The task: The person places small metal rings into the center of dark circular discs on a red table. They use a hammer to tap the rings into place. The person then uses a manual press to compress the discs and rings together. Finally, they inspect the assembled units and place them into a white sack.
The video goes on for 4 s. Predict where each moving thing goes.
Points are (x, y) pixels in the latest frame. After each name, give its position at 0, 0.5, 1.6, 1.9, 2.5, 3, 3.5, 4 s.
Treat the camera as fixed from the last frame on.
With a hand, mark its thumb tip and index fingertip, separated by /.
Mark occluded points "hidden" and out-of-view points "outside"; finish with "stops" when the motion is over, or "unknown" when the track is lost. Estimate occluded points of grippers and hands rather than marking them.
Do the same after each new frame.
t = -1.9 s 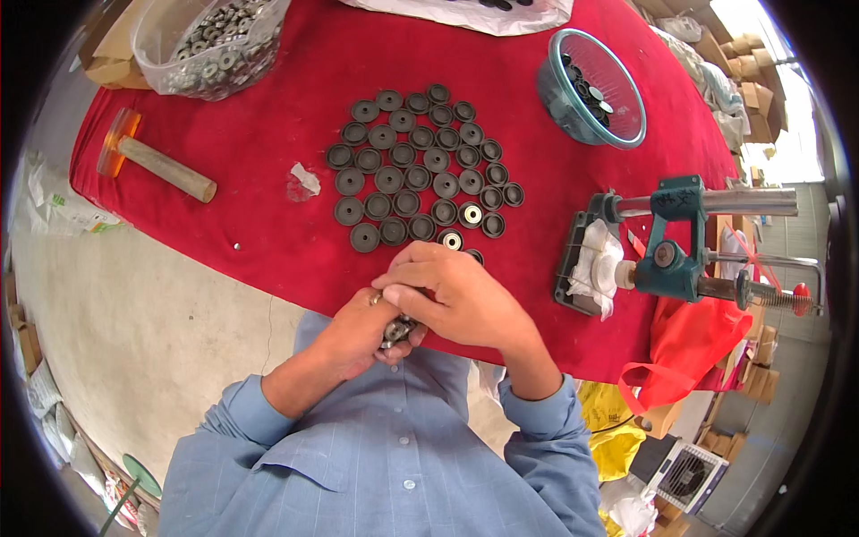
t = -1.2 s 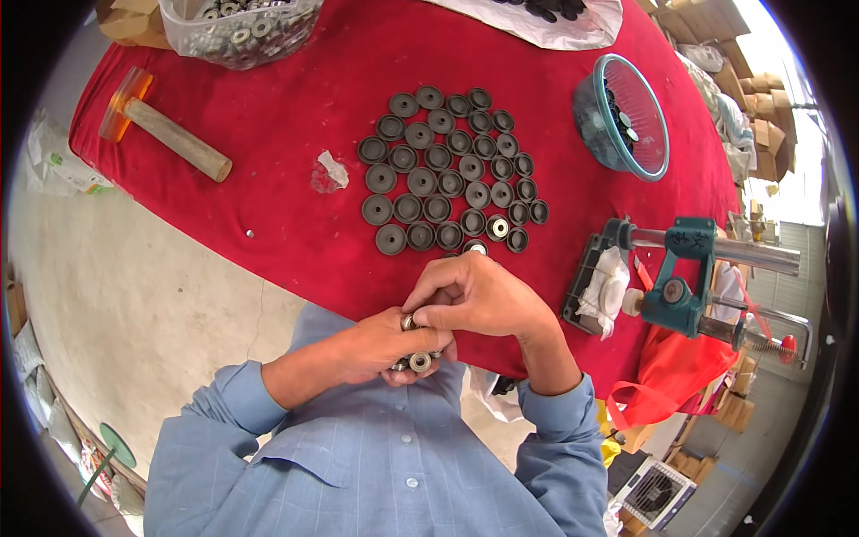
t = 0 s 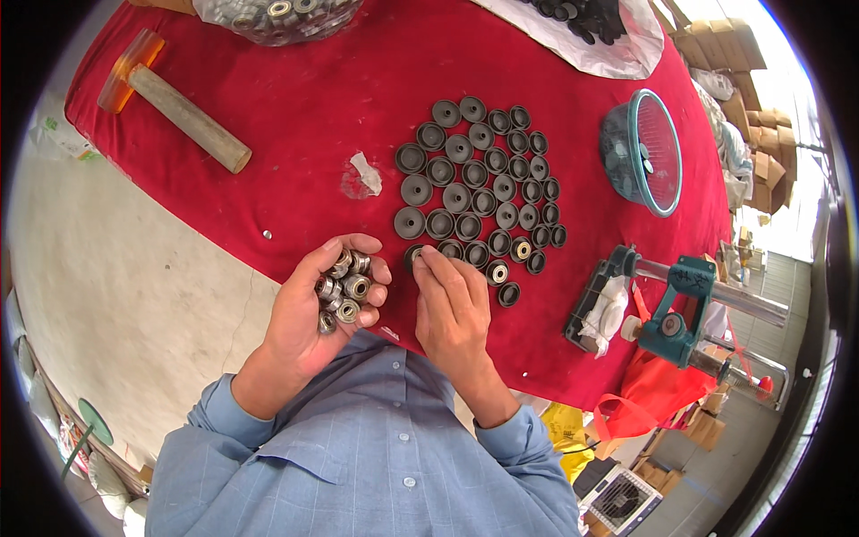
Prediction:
small metal bearing: (417, 254) (419, 251) hidden hidden (411, 224) stops
small metal bearing: hidden hidden hidden hidden (351, 307) (411, 198) (412, 189) (415, 191)
left hand: (329, 237)/(371, 244) (326, 231)/(368, 233) (313, 241)/(353, 241) (313, 240)/(355, 238) (304, 239)/(346, 235) (308, 239)/(351, 238) (307, 235)/(348, 233) (303, 238)/(344, 238)
right hand: (421, 280)/(421, 259) (422, 289)/(421, 259) (409, 248)/(410, 223) (412, 259)/(414, 229) (353, 316)/(359, 290) (413, 204)/(418, 189) (424, 223)/(419, 193) (370, 282)/(383, 256)

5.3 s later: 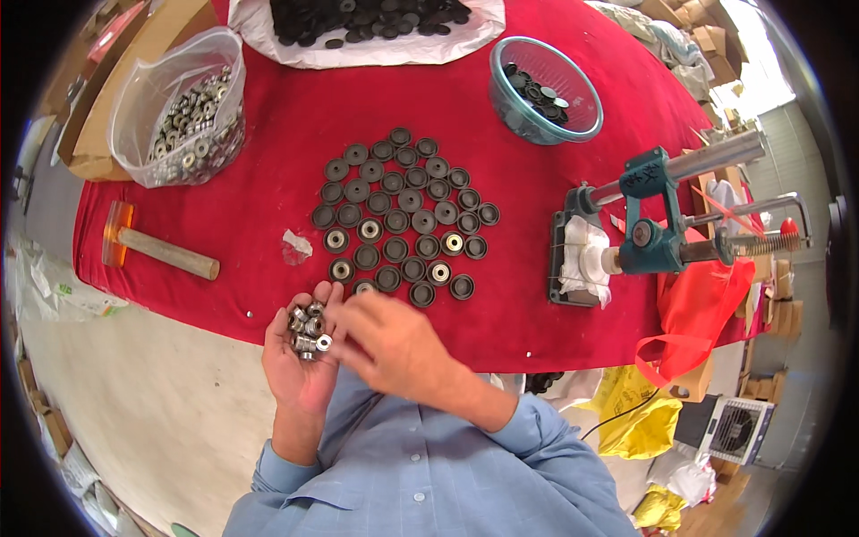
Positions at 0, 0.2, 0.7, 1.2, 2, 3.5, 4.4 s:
handful of metal bearings: (309, 330) (314, 330) (330, 329) (331, 330) (326, 325) (336, 329) (334, 333)
small metal bearing: hidden hidden hidden hidden (328, 303) (446, 212) hidden
left hand: (279, 309)/(300, 299) (286, 308)/(307, 300) (303, 305)/(326, 300) (305, 305)/(328, 302) (301, 300)/(331, 286) (313, 301)/(341, 292) (312, 305)/(344, 296)
right hand: (342, 345)/(334, 315) (334, 361)/(331, 336) (427, 229)/(430, 219) (433, 250)/(426, 223) (354, 323)/(342, 297) (442, 249)/(439, 221) (414, 207)/(415, 194)

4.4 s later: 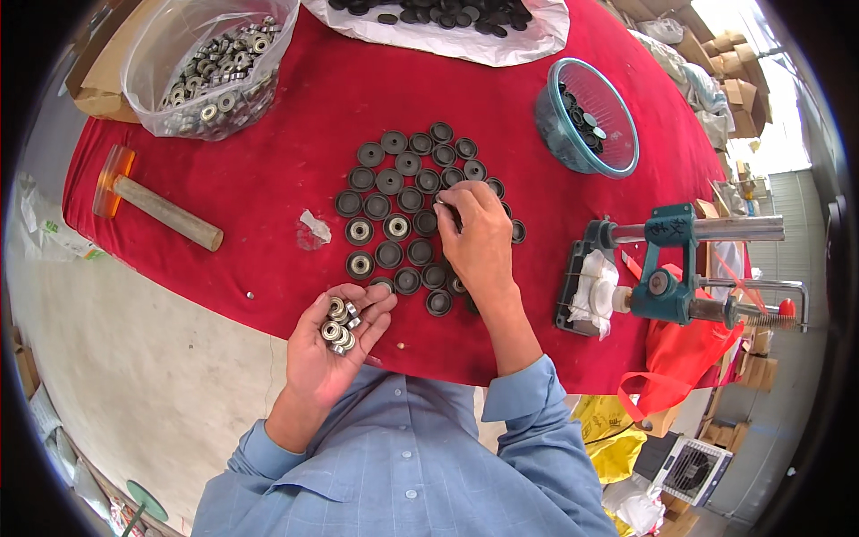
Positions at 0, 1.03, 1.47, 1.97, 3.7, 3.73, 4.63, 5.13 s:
small metal bearing: hidden (343, 328) (493, 164) (473, 171) stops
small metal bearing: hidden hidden hidden hidden (328, 339) (332, 323) (406, 162) (406, 163)
right hand: (441, 208)/(446, 195) (351, 339)/(352, 322) (493, 171)/(496, 162) (475, 178)/(474, 163) (345, 349)/(340, 337) (353, 328)/(349, 315) (428, 184)/(411, 163) (380, 302)/(366, 271)

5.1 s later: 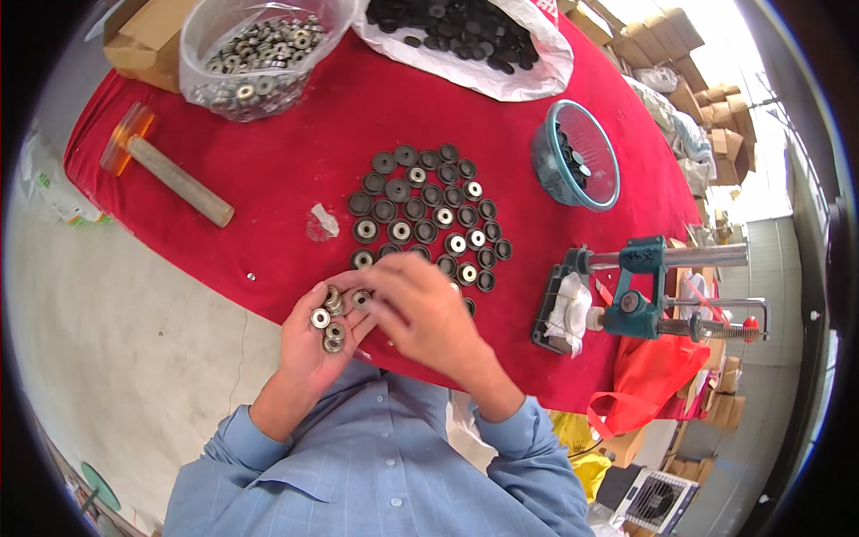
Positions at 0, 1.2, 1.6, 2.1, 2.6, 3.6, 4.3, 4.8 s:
small metal bearing: (361, 298) (401, 194) stops
small metal bearing: hidden hidden hidden hidden (320, 316) (405, 158) stops
left hand: (316, 284)/(354, 278) (323, 289)/(366, 279) (321, 276)/(363, 266) (317, 282)/(346, 281) (312, 285)/(345, 284) (321, 286)/(372, 283) (307, 275)/(360, 266) (318, 284)/(362, 274)
right hand: (379, 299)/(370, 267) (418, 223)/(401, 191) (415, 210)/(405, 184) (346, 325)/(337, 304) (337, 330)/(322, 305) (418, 181)/(409, 159) (362, 295)/(350, 264) (365, 326)/(347, 301)

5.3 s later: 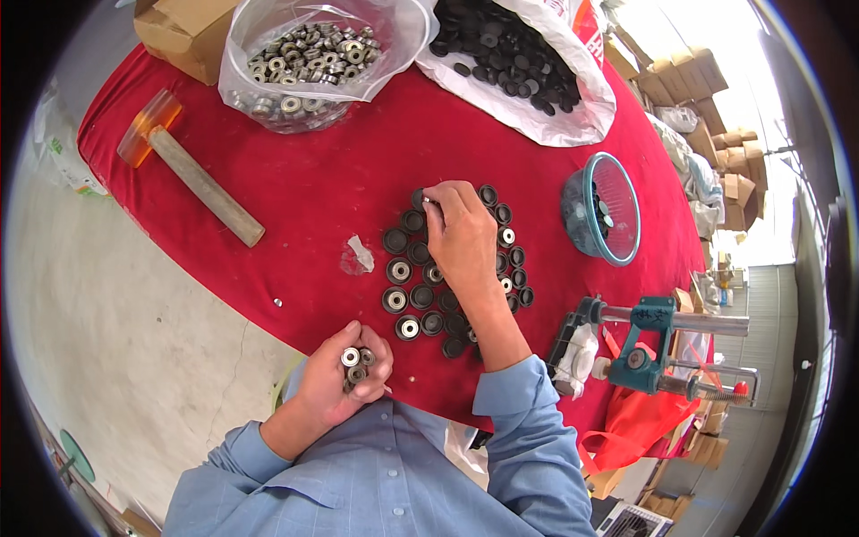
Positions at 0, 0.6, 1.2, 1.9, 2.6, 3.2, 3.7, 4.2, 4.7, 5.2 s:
orange mallet with wooden handle: (185, 168) (185, 168) (185, 168) (185, 168) (185, 168) (178, 160) (251, 299) (524, 356) (511, 348) (498, 373)
left hand: (349, 319)/(374, 351) (351, 325)/(367, 366) (350, 326)/(368, 368) (348, 330)/(369, 375) outside/(342, 4) (187, 148)/(145, 141) (239, 298)/(226, 242) (383, 341)/(393, 318) (379, 333)/(394, 324) (377, 331)/(403, 321)
right hand: (430, 203)/(431, 193) (426, 207)/(427, 195) (427, 224)/(419, 193) (434, 239)/(425, 206) (433, 243)/(437, 204) (381, 386)/(376, 366) (337, 399)/(345, 325) (507, 388)/(537, 350) (505, 386)/(526, 346) (496, 408)/(517, 368)

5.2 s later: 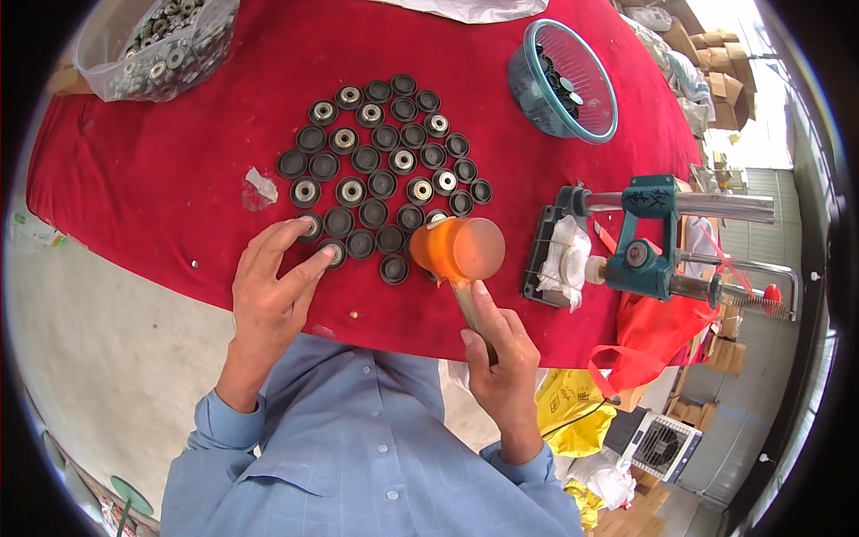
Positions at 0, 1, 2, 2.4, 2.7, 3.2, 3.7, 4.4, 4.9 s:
orange mallet with wooden handle: (467, 293) (520, 171) (445, 269) (408, 276) (400, 262) (408, 170) (465, 118) (438, 157) (258, 241)
left hand: (311, 270)/(330, 251) (322, 273)/(331, 252) (328, 283)/(291, 222) (337, 289)/(268, 209) (338, 290)/(260, 207) (341, 294)/(318, 242) (332, 284)/(320, 241) (328, 281)/(319, 240) (255, 273)/(244, 235)
right hand: (469, 337)/(481, 284) (502, 209)/(524, 153) (433, 311)/(430, 259) (394, 309)/(377, 248) (394, 302)/(371, 240) (414, 213)/(406, 153) (440, 168)/(448, 103) (424, 203)/(423, 137) (285, 306)/(264, 225)

